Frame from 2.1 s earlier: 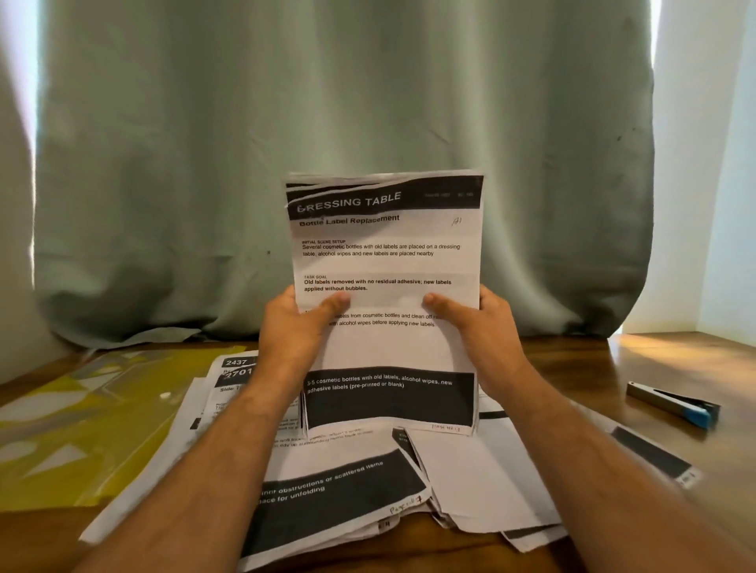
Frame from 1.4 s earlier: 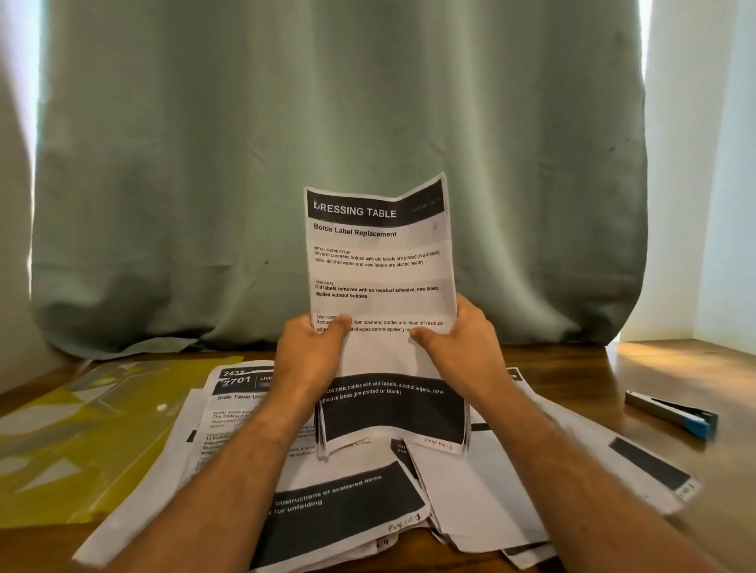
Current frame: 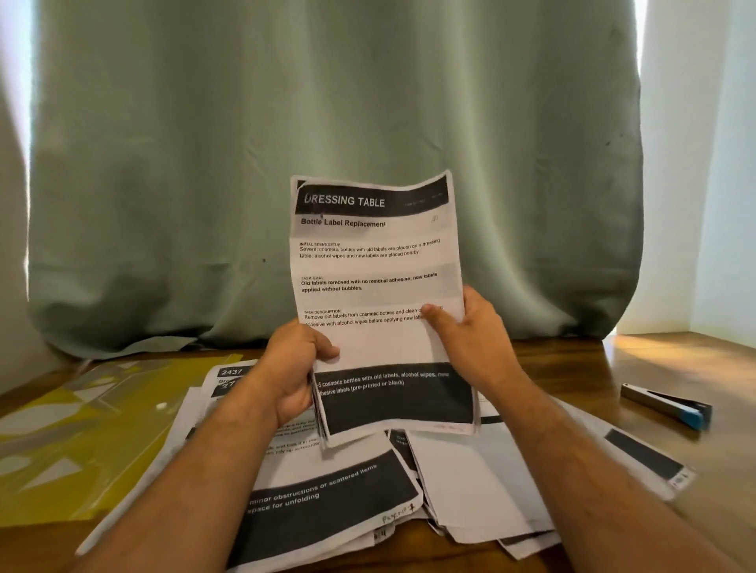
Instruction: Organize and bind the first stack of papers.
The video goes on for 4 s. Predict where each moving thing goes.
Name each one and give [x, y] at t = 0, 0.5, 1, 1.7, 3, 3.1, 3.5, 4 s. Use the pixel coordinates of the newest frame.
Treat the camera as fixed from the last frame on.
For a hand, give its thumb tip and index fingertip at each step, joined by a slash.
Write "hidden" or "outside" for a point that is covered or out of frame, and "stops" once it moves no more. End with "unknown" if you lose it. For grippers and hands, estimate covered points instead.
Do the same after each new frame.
"Dressing Table" paper stack: [382, 307] [408, 364] [388, 425] [407, 452] [416, 454] [415, 453] [414, 452] [451, 457]
left hand: [333, 359]/[350, 319] [348, 371]/[363, 365] [316, 340]/[327, 358] [322, 342]/[337, 339] [335, 341]/[343, 333] [341, 339]/[343, 331] [334, 340]/[341, 332] [358, 346]/[367, 340]
right hand: [425, 304]/[431, 292] [467, 331]/[458, 337] [438, 388]/[426, 390] [449, 344]/[452, 352] [452, 337]/[454, 345] [452, 337]/[454, 345] [453, 324]/[445, 350] [511, 332]/[494, 337]

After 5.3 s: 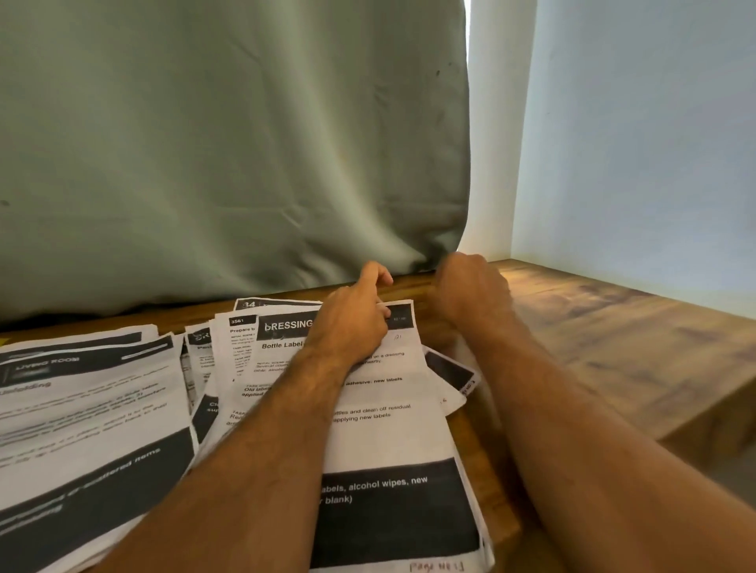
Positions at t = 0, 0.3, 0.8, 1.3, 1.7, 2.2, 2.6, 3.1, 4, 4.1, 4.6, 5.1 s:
"Dressing Table" paper stack: [360, 408] [354, 412] [355, 410] [336, 402] [338, 400] [336, 399] [337, 398] [340, 402] [347, 404] stops
blue-tipped stapler: hidden [454, 320] [432, 290] [415, 287] [404, 294] [412, 307] [411, 308] [414, 306] [422, 299] [423, 302] [427, 309] [419, 320]
left hand: [384, 308]/[390, 284] [394, 309]/[399, 307] [395, 297]/[396, 304] [376, 287]/[376, 294] [369, 289]/[374, 297] [383, 288]/[380, 295] [385, 295]/[381, 300] [394, 303]/[391, 290] [403, 290]/[399, 279] [402, 293]/[400, 284] [397, 299]/[398, 303] [399, 290]/[397, 302]
right hand: [438, 282]/[447, 284] [452, 325]/[465, 311] [426, 271]/[427, 271] [420, 281]/[413, 280] [400, 298]/[397, 288] [410, 318]/[404, 302] [409, 313]/[399, 295] [410, 310]/[401, 295] [417, 301]/[405, 291] [425, 301]/[408, 295] [427, 307]/[416, 298] [412, 323]/[414, 313]

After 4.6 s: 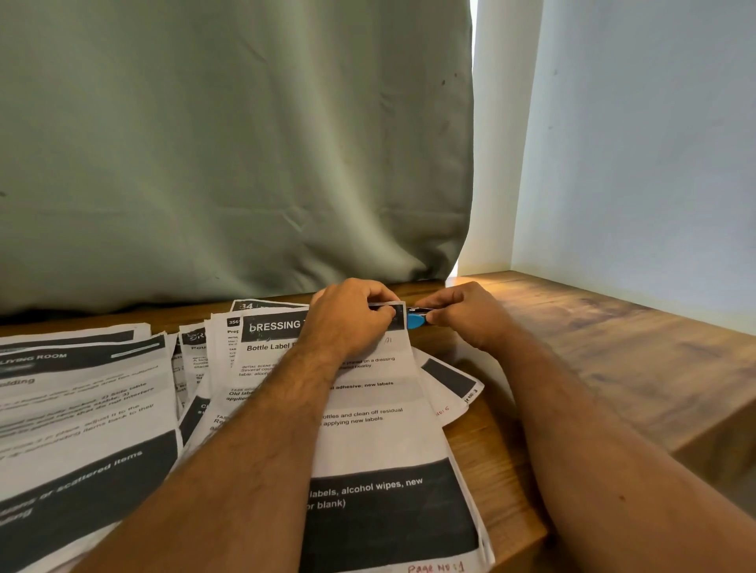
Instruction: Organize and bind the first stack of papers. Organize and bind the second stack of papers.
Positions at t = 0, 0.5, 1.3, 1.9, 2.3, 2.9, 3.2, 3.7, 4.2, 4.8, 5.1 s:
"Dressing Table" paper stack: [345, 411] [345, 411] [340, 403] [373, 369] [380, 361] [557, 326] [569, 344] [566, 354] [571, 352] stops
blue-tipped stapler: [428, 315] [418, 326] hidden hidden hidden [426, 339] stops
left hand: [397, 303]/[398, 308] [400, 294]/[397, 307] [398, 274]/[404, 281] [314, 288]/[297, 296] [307, 302]/[302, 304] [491, 319]/[498, 300] [518, 338]/[509, 326] [504, 317]/[501, 296] [281, 345]/[276, 338] [289, 369]/[258, 347] [288, 379]/[252, 338]
right hand: [428, 313]/[416, 304] [411, 329]/[414, 320] [398, 309]/[400, 327] [432, 284]/[420, 296] [442, 317]/[438, 317] [601, 275]/[582, 266] [605, 308]/[587, 294] [582, 317]/[566, 301] [403, 329]/[397, 324] [417, 314]/[410, 312] [420, 313]/[406, 305]

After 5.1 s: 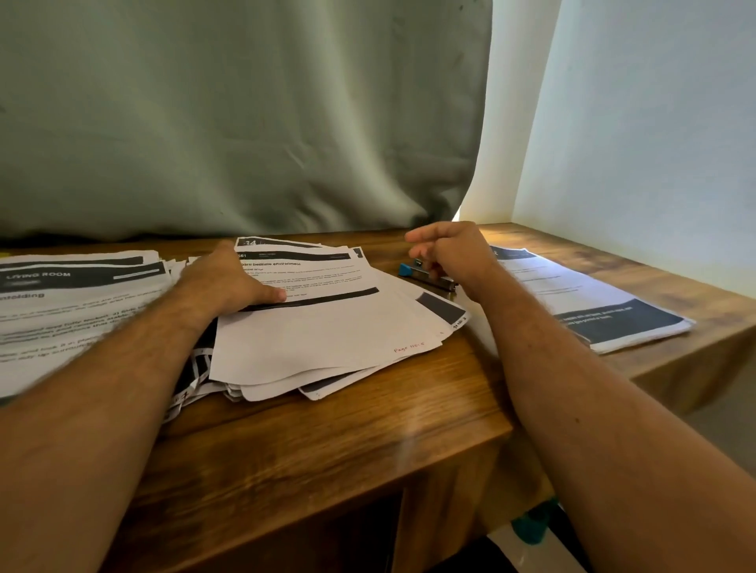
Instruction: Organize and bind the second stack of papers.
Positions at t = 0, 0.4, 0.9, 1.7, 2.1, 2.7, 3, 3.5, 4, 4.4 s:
"3561 Prepare bedtime environment" sheet: [313, 310] [312, 302] [301, 266] [295, 267] [304, 269] [332, 309] [332, 312] [308, 291] [310, 275] [309, 264]
"2945 Bedroom" sheet: hidden [304, 382] [304, 382] [304, 382] [304, 382] [304, 382] [263, 325] [262, 317] [273, 307] [270, 299]
left hand: [295, 302]/[260, 265] [259, 270]/[240, 244] [230, 230]/[229, 225] [223, 223]/[215, 220] [233, 228]/[225, 221] [244, 259]/[253, 252] [273, 287]/[239, 278] [253, 222]/[259, 220] [250, 271]/[237, 276] [237, 255]/[232, 257]
right hand: [421, 248]/[408, 240] [376, 296]/[373, 289] [353, 202]/[330, 172] [407, 203]/[387, 177] [402, 203]/[392, 172] [353, 258]/[338, 262] [352, 270]/[338, 280] [326, 221]/[320, 191] [356, 199]/[354, 200] [363, 199]/[356, 201]

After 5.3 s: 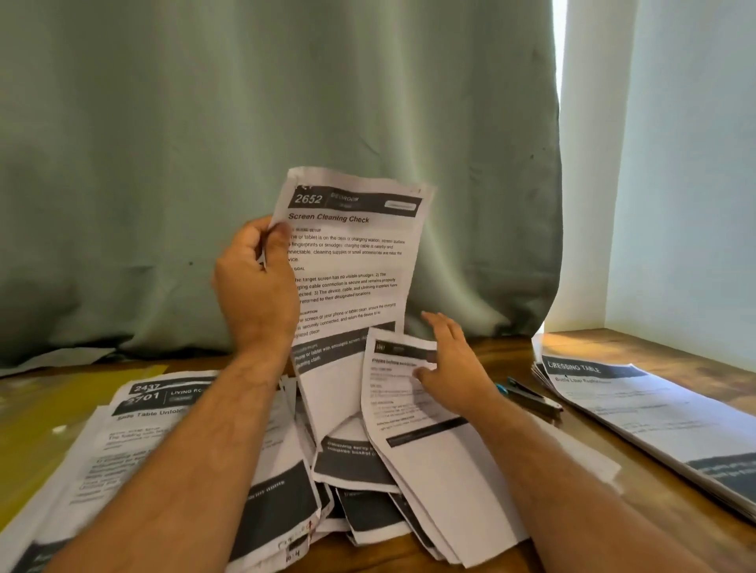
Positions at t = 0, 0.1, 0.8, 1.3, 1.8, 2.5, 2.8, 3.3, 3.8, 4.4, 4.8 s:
"3561 Prepare bedtime environment" sheet: [443, 443] [461, 441] stops
"2652 Screen Cleaning Check" sheet: [345, 301] [328, 264] [307, 266] [330, 420] [305, 446] [311, 436] [322, 430] [323, 474] [293, 486] [253, 448] [249, 444]
"2701 Side Table Unfolding" sheet: [154, 461] [154, 461] [154, 461] [154, 461] [154, 461] [154, 461] [154, 461] [154, 461] [165, 477] [158, 479] [139, 482]
left hand: [276, 214]/[286, 218] [256, 180]/[269, 187] [218, 186]/[231, 191] [259, 382]/[263, 360] [255, 363]/[258, 363] [253, 365]/[256, 361] [262, 384]/[268, 364] [195, 387]/[200, 371] [199, 426]/[162, 395] [162, 379]/[163, 372] [156, 377]/[162, 374]
right hand: [413, 370]/[420, 316] [408, 360]/[420, 300] [388, 326]/[383, 329] [382, 412]/[373, 393] [396, 464]/[415, 452] [368, 407]/[389, 396] [299, 367]/[286, 322] [298, 437]/[283, 434] [255, 413]/[242, 414] [190, 399]/[187, 382] [152, 393]/[146, 387]

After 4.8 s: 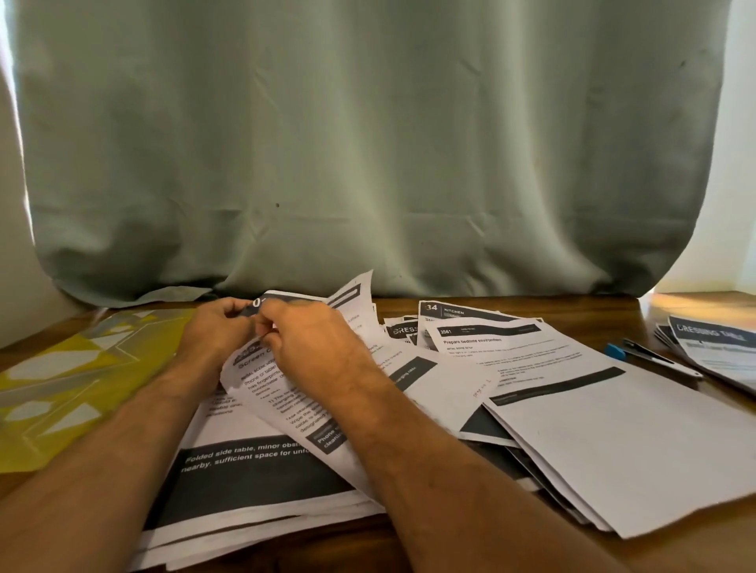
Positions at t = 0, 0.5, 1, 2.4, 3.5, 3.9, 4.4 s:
"2652 Screen Cleaning Check" sheet: [352, 384] [356, 377] [373, 406] [382, 411] [367, 398] [376, 400] [378, 400]
"2701 Side Table Unfolding" sheet: [254, 408] [257, 413] [268, 400] [239, 423] [222, 420] [231, 419] [236, 424]
"2437 Kitchen" sheet: hidden hidden hidden [279, 330] [260, 296] [251, 304] [264, 365]
left hand: [258, 315]/[263, 311] [248, 307]/[255, 307] [241, 336]/[237, 297] [272, 353]/[234, 331] [224, 280]/[231, 292] [240, 303]/[260, 322] [273, 346]/[240, 331]
right hand: [263, 327]/[256, 322] [267, 294]/[260, 285] [305, 374]/[291, 369] [303, 383]/[290, 363] [292, 313]/[290, 303] [302, 324]/[297, 299] [306, 363]/[295, 356]

